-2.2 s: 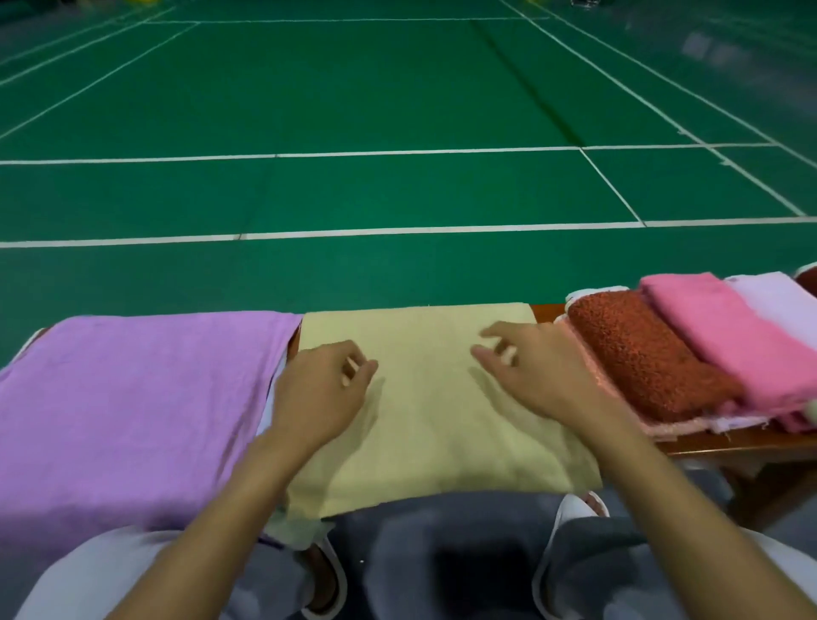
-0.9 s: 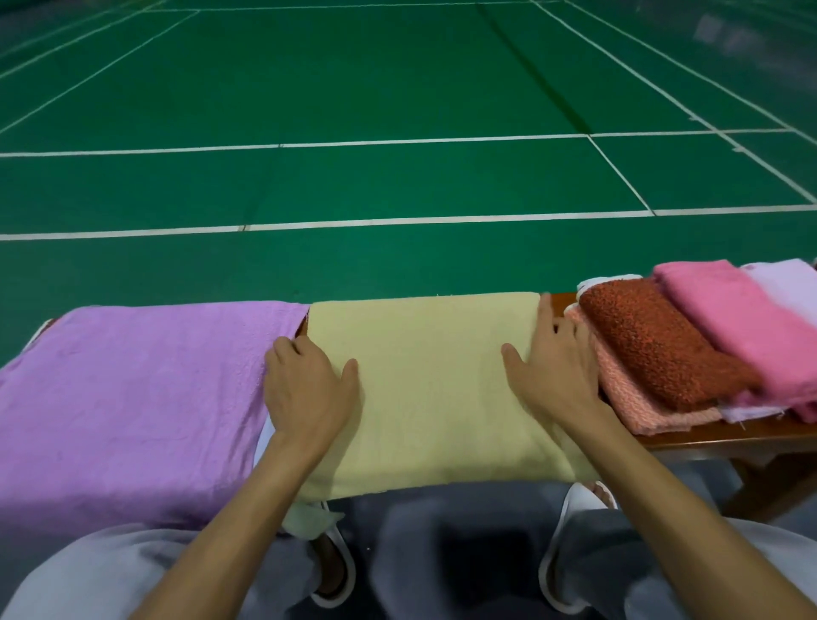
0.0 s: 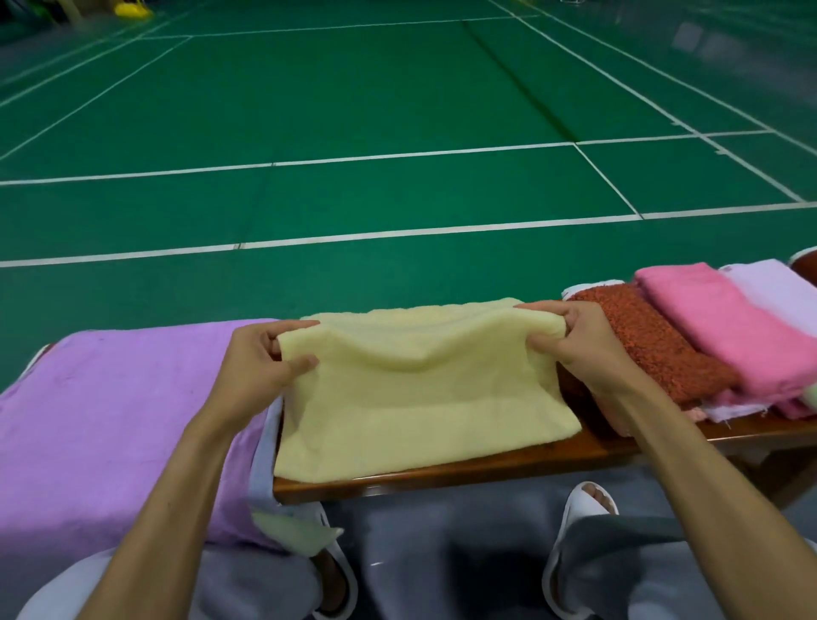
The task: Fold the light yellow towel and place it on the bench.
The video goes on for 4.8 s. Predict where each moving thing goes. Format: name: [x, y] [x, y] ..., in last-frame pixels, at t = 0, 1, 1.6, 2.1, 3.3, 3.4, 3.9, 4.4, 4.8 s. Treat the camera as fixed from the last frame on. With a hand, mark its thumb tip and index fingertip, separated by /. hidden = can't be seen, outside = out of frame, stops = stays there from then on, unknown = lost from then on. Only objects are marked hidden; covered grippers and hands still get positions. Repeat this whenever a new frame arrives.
light yellow towel: [425, 384] [416, 314] [417, 387] [424, 380] [449, 386] [456, 385] [427, 390] [389, 392] [370, 392]
left hand: [313, 361]/[319, 327] [282, 292]/[285, 280] [264, 424]/[297, 419] [426, 377]/[421, 336] [483, 390]/[474, 345] [492, 372]/[480, 337] [412, 294]/[456, 318] [366, 378]/[371, 339] [311, 368]/[318, 338]
right hand: [530, 342]/[516, 311] [541, 276]/[550, 267] [536, 458]/[545, 408] [422, 383]/[420, 338] [532, 336]/[545, 320] [541, 326]/[559, 302] [418, 346]/[457, 271] [415, 359]/[426, 298] [399, 363]/[405, 318]

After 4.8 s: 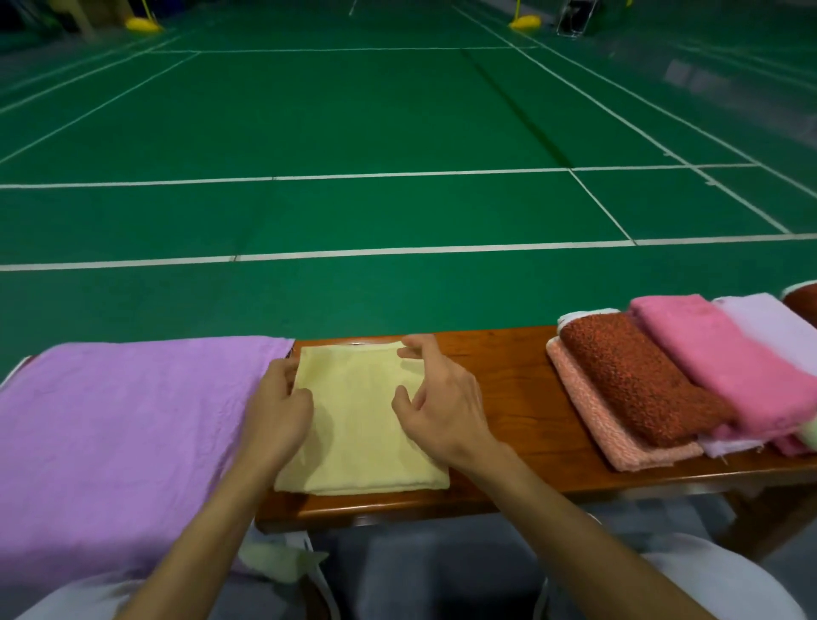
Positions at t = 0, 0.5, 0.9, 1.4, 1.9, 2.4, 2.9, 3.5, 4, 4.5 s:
light yellow towel: [361, 417] [384, 409] [402, 408] [399, 428] [401, 407] [407, 401] [402, 407] [423, 405] [497, 371] [647, 350]
left hand: [302, 390]/[311, 359] [388, 409]/[380, 359] [396, 411]/[376, 356] [379, 521]/[371, 423] [351, 395]/[356, 384] [397, 378]/[392, 335] [353, 376]/[319, 388] [395, 382]/[374, 391] [460, 338]/[438, 325] [627, 297]/[606, 291]
right hand: [392, 388]/[400, 342] [393, 404]/[401, 354] [441, 391]/[447, 346] [449, 520]/[435, 420] [450, 382]/[445, 380] [424, 368]/[436, 331] [468, 365]/[488, 356] [453, 370]/[461, 394] [536, 362]/[531, 337] [703, 350]/[717, 375]

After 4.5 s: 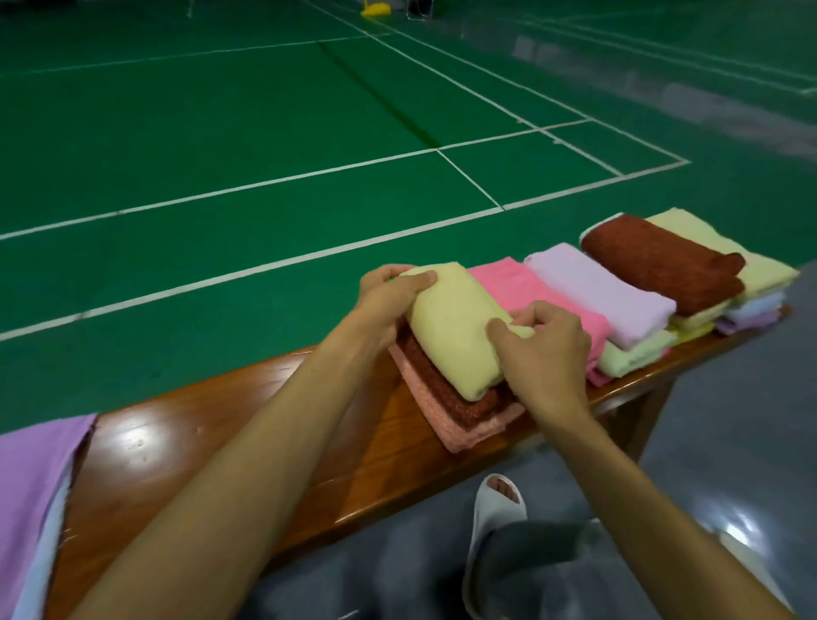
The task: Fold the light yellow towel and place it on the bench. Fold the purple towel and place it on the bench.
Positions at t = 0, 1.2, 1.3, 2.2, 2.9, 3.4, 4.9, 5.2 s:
light yellow towel: [457, 327] [435, 330] [413, 342] stops
purple towel: [28, 492] [28, 492] [28, 492] outside outside [275, 483] [277, 466] [277, 470]
left hand: [438, 278]/[421, 275] [444, 347]/[437, 305] [401, 357]/[398, 309] outside outside [136, 486]/[143, 414] [164, 460]/[123, 419] [158, 458]/[122, 424]
right hand: [496, 317]/[511, 338] [451, 340]/[441, 285] [407, 348]/[397, 294] outside/[40, 512] [58, 452]/[19, 459] [326, 355]/[313, 365] [309, 408]/[344, 348] [317, 396]/[353, 347]

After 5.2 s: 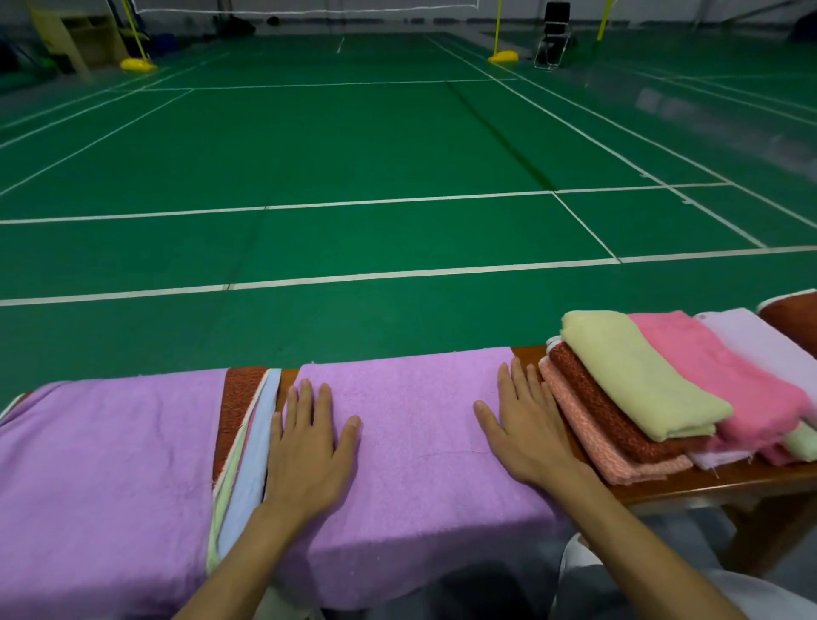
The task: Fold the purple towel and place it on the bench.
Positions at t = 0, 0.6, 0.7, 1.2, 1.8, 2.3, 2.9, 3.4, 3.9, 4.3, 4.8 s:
purple towel: [415, 458] [415, 456] [415, 460] [407, 460] [398, 467] [398, 471] [385, 472] [380, 305] [388, 445] [402, 467] [402, 459]
left hand: [355, 416]/[318, 381] [322, 437]/[315, 433] [317, 442]/[311, 420] [280, 414]/[284, 390] [267, 389]/[275, 371] [281, 436]/[281, 414] [260, 400]/[254, 406] [201, 177]/[203, 211] [278, 520]/[263, 529] [301, 562]/[275, 563] [366, 441]/[348, 391]
right hand: [479, 399]/[509, 364] [511, 396]/[523, 412] [507, 398]/[524, 400] [524, 380]/[512, 349] [524, 388]/[510, 344] [532, 392]/[509, 384] [535, 391]/[521, 369] [570, 179]/[557, 177] [547, 471]/[549, 479] [559, 535]/[558, 533] [445, 439]/[443, 391]

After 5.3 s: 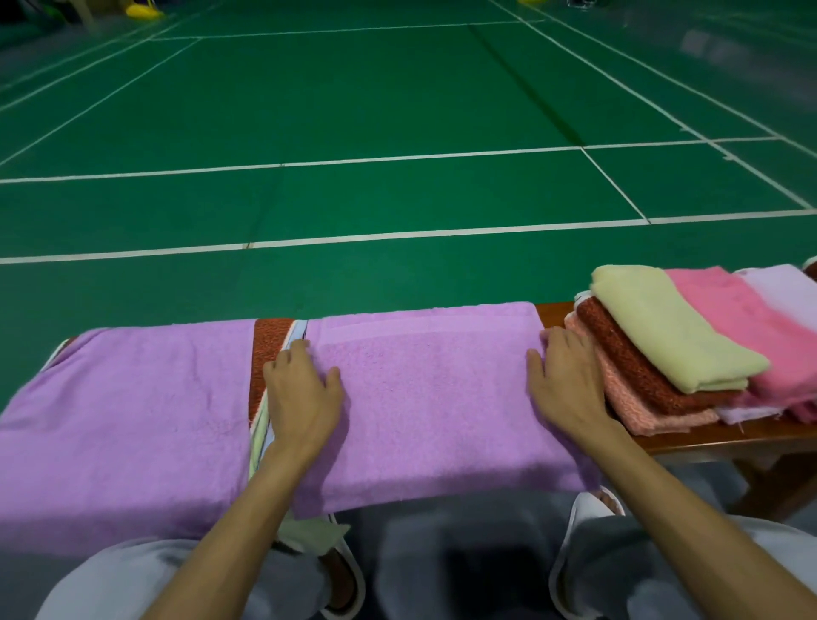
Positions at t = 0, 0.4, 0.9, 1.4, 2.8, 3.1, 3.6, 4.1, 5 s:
purple towel: [434, 403] [438, 404] [442, 408] [446, 339] [437, 379] [438, 379] [449, 379] [478, 380] [419, 386]
left hand: [331, 368]/[311, 354] [335, 359]/[322, 371] [311, 376]/[319, 339] [300, 278]/[289, 284] [367, 364]/[360, 328] [372, 363]/[361, 328] [421, 379]/[408, 338] [425, 308]/[452, 316] [390, 323]/[381, 292]
right hand: [533, 348]/[542, 341] [531, 354]/[541, 358] [554, 352]/[537, 317] [581, 262]/[583, 259] [512, 362]/[531, 323] [518, 346]/[545, 325] [519, 345]/[530, 326] [486, 306]/[494, 251] [443, 338]/[444, 304]

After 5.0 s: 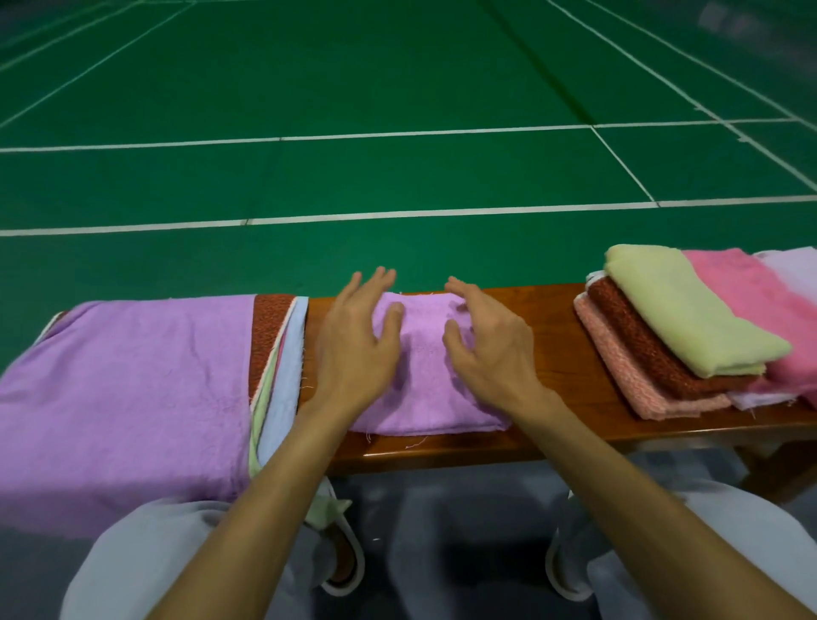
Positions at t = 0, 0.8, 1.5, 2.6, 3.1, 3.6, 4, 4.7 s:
purple towel: [425, 366] [435, 365] [442, 395] [438, 347] [442, 354] [443, 351] [471, 329] outside
left hand: [397, 300]/[387, 269] [413, 348]/[399, 305] [387, 439]/[407, 417] [439, 352]/[432, 320] [409, 343]/[403, 311] [424, 341]/[380, 368] [454, 317]/[424, 301] [792, 188]/[780, 162]
right hand: [451, 318]/[452, 282] [459, 344]/[467, 303] [500, 447]/[479, 412] [444, 359]/[444, 319] [482, 339]/[477, 309] [476, 330]/[505, 344] [507, 332]/[529, 286] outside

